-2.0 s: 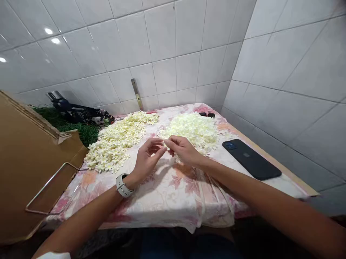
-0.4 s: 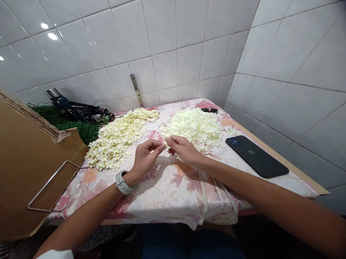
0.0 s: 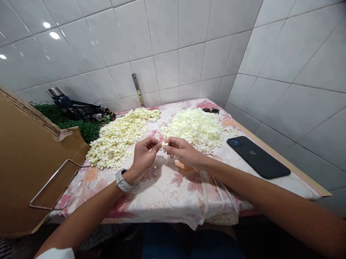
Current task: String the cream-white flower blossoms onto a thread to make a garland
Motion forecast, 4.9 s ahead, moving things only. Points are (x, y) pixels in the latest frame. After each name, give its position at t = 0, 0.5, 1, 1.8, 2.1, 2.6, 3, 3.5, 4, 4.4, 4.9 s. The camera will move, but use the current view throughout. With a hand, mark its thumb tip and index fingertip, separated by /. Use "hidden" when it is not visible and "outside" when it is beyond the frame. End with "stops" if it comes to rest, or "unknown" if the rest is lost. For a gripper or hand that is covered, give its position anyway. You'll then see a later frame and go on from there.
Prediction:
left hand: (164, 144)/(161, 147) (165, 142)/(163, 145) (162, 139)/(156, 143) (160, 139)/(154, 136) (165, 143)/(161, 141) (167, 143)/(167, 139) (167, 145)/(166, 145) (164, 141)/(161, 144) (168, 146)/(163, 142) (168, 145)/(169, 144) (165, 143)/(163, 145)
right hand: (161, 147)/(167, 150) (163, 142)/(169, 147) (163, 143)/(170, 146) (169, 138)/(174, 141) (169, 136)/(175, 141) (166, 140)/(173, 144) (164, 141)/(171, 147) (163, 142)/(170, 147) (167, 138)/(173, 142) (163, 140)/(171, 146) (163, 143)/(170, 148)

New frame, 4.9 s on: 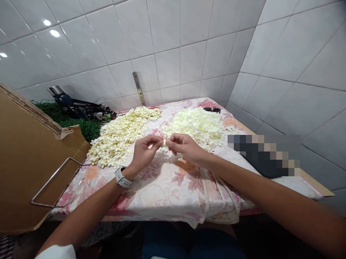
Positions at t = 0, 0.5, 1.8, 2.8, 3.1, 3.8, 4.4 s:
small bunch of cream-white blossoms: (164, 142) (166, 144) (166, 142) (165, 140) (158, 134) (167, 140) (168, 142)
left hand: (166, 142)/(164, 144) (169, 145)/(166, 144) (167, 144)/(165, 142) (166, 142)/(164, 142) (160, 136)/(155, 133) (167, 146)/(169, 137) (169, 148)/(170, 142)

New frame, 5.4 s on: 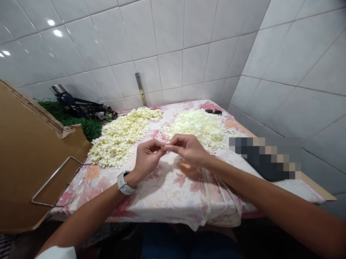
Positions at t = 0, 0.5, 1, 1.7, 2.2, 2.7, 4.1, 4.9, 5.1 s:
left hand: (171, 148)/(166, 149) (159, 154)/(165, 151) (168, 143)/(163, 138) (169, 145)/(168, 140) (170, 144)/(170, 145) (170, 145)/(163, 142) (170, 148)/(166, 143) (172, 145)/(167, 148) (171, 145)/(166, 149)
right hand: (165, 149)/(169, 150) (166, 148)/(164, 150) (170, 140)/(170, 145) (170, 140)/(169, 144) (166, 148)/(172, 148) (166, 146)/(168, 147) stops

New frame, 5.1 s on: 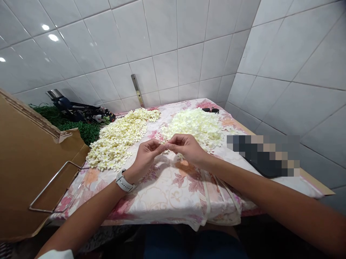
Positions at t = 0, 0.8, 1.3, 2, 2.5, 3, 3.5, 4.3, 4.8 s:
right hand: (164, 146)/(169, 148) (164, 144)/(169, 147) (163, 143)/(169, 146) (167, 139)/(174, 142) (164, 145)/(168, 147) (164, 146)/(168, 145) (164, 145)/(170, 146) (167, 137)/(174, 142) (164, 148)/(165, 151)

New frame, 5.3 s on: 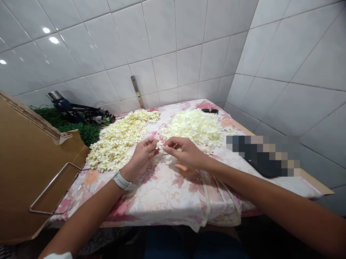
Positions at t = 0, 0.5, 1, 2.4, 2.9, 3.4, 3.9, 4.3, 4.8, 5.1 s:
left hand: (162, 141)/(157, 144) (169, 147)/(163, 147) (170, 151)/(161, 142) (167, 145)/(164, 150) (167, 144)/(164, 150) (163, 140)/(161, 145) (169, 145)/(167, 149) (167, 145)/(162, 147) (162, 142)/(157, 144) (166, 146)/(160, 147)
right hand: (163, 148)/(166, 152) (164, 145)/(170, 152) (161, 147)/(167, 151) (163, 148)/(167, 147) (169, 139)/(170, 144) (168, 139)/(170, 138) (165, 148)/(172, 149) (168, 138)/(169, 143) (171, 133)/(175, 140) (166, 142)/(169, 143)

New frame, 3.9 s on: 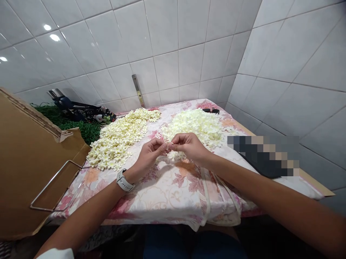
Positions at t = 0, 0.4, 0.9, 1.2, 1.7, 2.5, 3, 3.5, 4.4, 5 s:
left hand: (170, 144)/(167, 148) (167, 144)/(162, 147) (163, 141)/(158, 144) (167, 146)/(161, 146) (164, 143)/(158, 144) (167, 145)/(163, 142) (166, 144)/(162, 142) (171, 148)/(167, 146) (169, 146)/(164, 146) (166, 143)/(160, 144)
right hand: (166, 147)/(173, 148) (169, 138)/(169, 143) (172, 133)/(176, 140) (167, 141)/(170, 143) (169, 136)/(170, 137) (170, 139)/(170, 143) (166, 140)/(173, 147) (165, 143)/(171, 148) (166, 144)/(171, 150) (164, 143)/(167, 147)

